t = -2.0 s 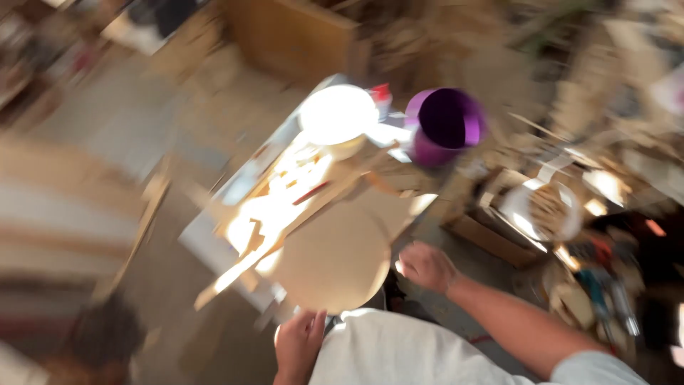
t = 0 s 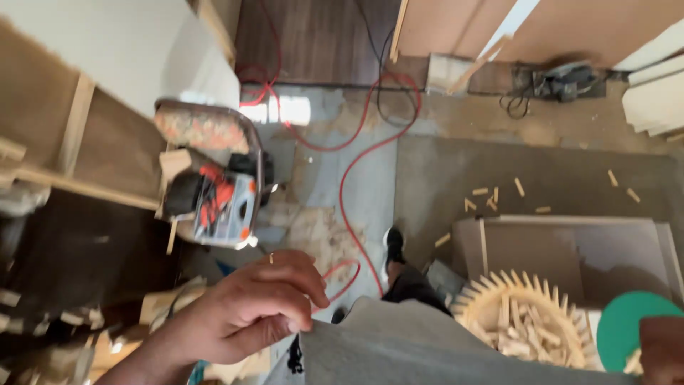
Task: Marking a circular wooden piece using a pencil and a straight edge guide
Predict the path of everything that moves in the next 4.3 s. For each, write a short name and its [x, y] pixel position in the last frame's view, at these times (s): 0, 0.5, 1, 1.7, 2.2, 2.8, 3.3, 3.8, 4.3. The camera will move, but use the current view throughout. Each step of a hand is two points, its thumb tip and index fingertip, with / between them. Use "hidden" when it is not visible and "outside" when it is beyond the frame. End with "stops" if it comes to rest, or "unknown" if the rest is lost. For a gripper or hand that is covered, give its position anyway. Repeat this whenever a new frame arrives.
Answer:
left hand: [296, 325]/[306, 333] [416, 84]/[427, 94] outside/[345, 2] outside outside outside outside outside outside
right hand: [585, 329]/[583, 332] [496, 87]/[509, 93] [415, 13]/[421, 22] outside outside outside outside outside outside

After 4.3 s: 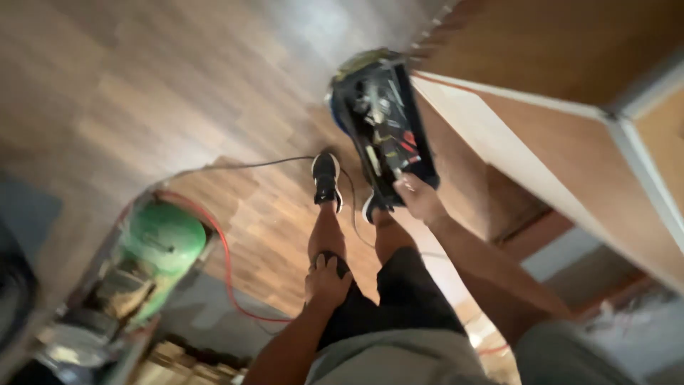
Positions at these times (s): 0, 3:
left hand: [352, 272]/[334, 256] outside

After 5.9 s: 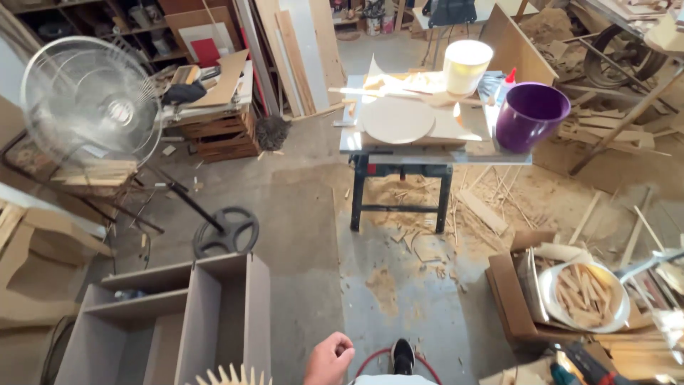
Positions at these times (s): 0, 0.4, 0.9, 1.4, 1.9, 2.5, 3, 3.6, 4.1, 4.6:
long wooden straight-edge strip: [411, 96] [411, 96] [411, 96] [411, 96] [413, 103] [415, 108] [437, 141] [437, 143] [421, 145] [396, 147]
red pencil: [404, 95] [404, 95] [404, 95] [411, 85] [406, 96] [402, 96] [445, 142] [438, 143] [422, 143] [401, 149]
left hand: [349, 348]/[350, 349] [359, 208]/[360, 211] [367, 104]/[367, 109] [367, 94]/[366, 94] [338, 86]/[334, 82] [336, 77]/[336, 77] [378, 94]/[374, 94] [376, 96]/[372, 97] [386, 90]/[383, 87] [396, 87]/[394, 84]
right hand: [485, 363]/[492, 368] [461, 202]/[466, 211] [427, 111]/[429, 114] [412, 83]/[414, 86] [404, 95]/[409, 92] [404, 94]/[406, 87] [433, 138]/[440, 142] [431, 137]/[435, 142] [416, 136]/[423, 141] [398, 142]/[396, 145]

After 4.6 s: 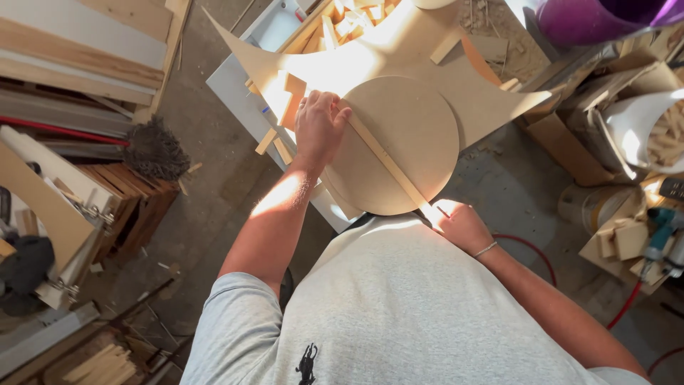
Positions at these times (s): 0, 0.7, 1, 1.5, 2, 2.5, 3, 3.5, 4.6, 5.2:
long wooden straight-edge strip: [433, 214] [430, 213] [433, 217] [461, 250] [466, 254] [465, 253] [461, 248] [467, 257] [460, 246] [495, 237]
red pencil: [444, 213] [437, 212] [445, 217] [479, 255] [484, 257] [483, 255] [471, 237] [526, 208] [469, 241] [480, 222]
left hand: [349, 111]/[338, 104] [352, 109]/[342, 99] [353, 116]/[344, 106] [387, 161]/[387, 149] [391, 164]/[388, 152] [391, 165]/[388, 152] [391, 164]/[387, 153] [391, 165]/[387, 154] [391, 166]/[387, 155] [374, 177]/[372, 169]
right hand: [438, 216]/[442, 228] [441, 222]/[442, 230] [437, 221]/[437, 230] [463, 255]/[464, 263] [467, 256]/[467, 265] [465, 256]/[468, 267] [457, 238]/[462, 245] [508, 201]/[499, 201] [451, 231]/[452, 241] [459, 225]/[464, 214]

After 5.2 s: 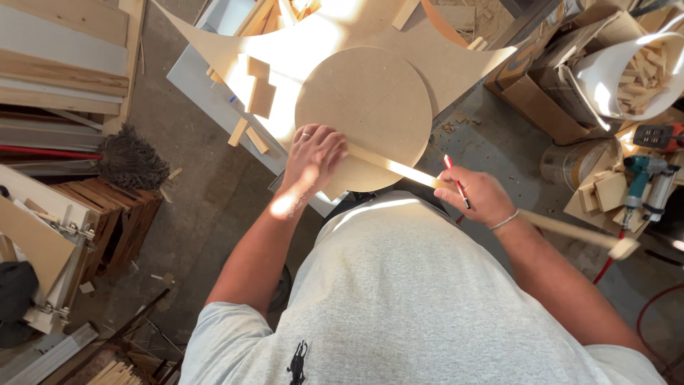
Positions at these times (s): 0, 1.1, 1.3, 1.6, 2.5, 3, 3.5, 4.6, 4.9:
long wooden straight-edge strip: [476, 198] [401, 74] [408, 69] outside [460, 104] [439, 102] [448, 92] [441, 93] [439, 89]
red pencil: [457, 183] [418, 60] [436, 73] [496, 48] [443, 110] [449, 96] [460, 89] [439, 94] [440, 92]
left hand: [348, 153]/[345, 145] [346, 195]/[339, 172] [345, 185]/[345, 166] [321, 171]/[315, 156] [292, 165]/[289, 167] [308, 162]/[291, 167] [302, 159]/[294, 163] [297, 162]/[294, 160] [296, 161]/[294, 159]
right hand: [440, 191]/[443, 180] [408, 86]/[408, 62] [428, 87]/[432, 76] [467, 55]/[476, 36] [438, 118]/[447, 122] [443, 103]/[444, 99] [449, 93]/[455, 90] [427, 101]/[427, 98] [426, 101]/[429, 97]

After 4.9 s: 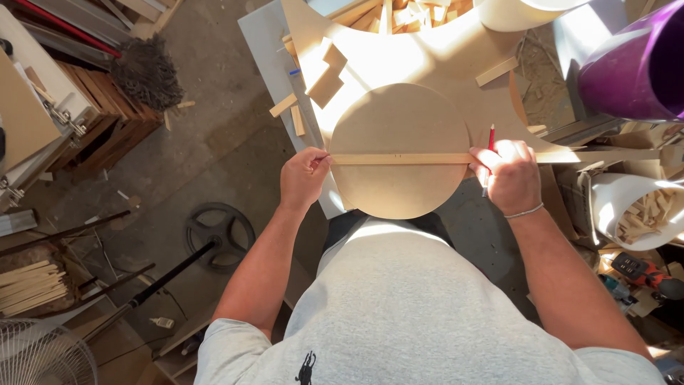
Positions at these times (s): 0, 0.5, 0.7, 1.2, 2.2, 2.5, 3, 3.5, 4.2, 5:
left hand: [331, 161]/[329, 157] [329, 160]/[327, 157] [332, 162]/[328, 158] [333, 164]/[327, 158] [329, 162]/[327, 158] [330, 162]/[327, 159] [328, 162]/[327, 159] [332, 166]/[327, 158] [337, 161]/[329, 160] [382, 183]/[384, 164]

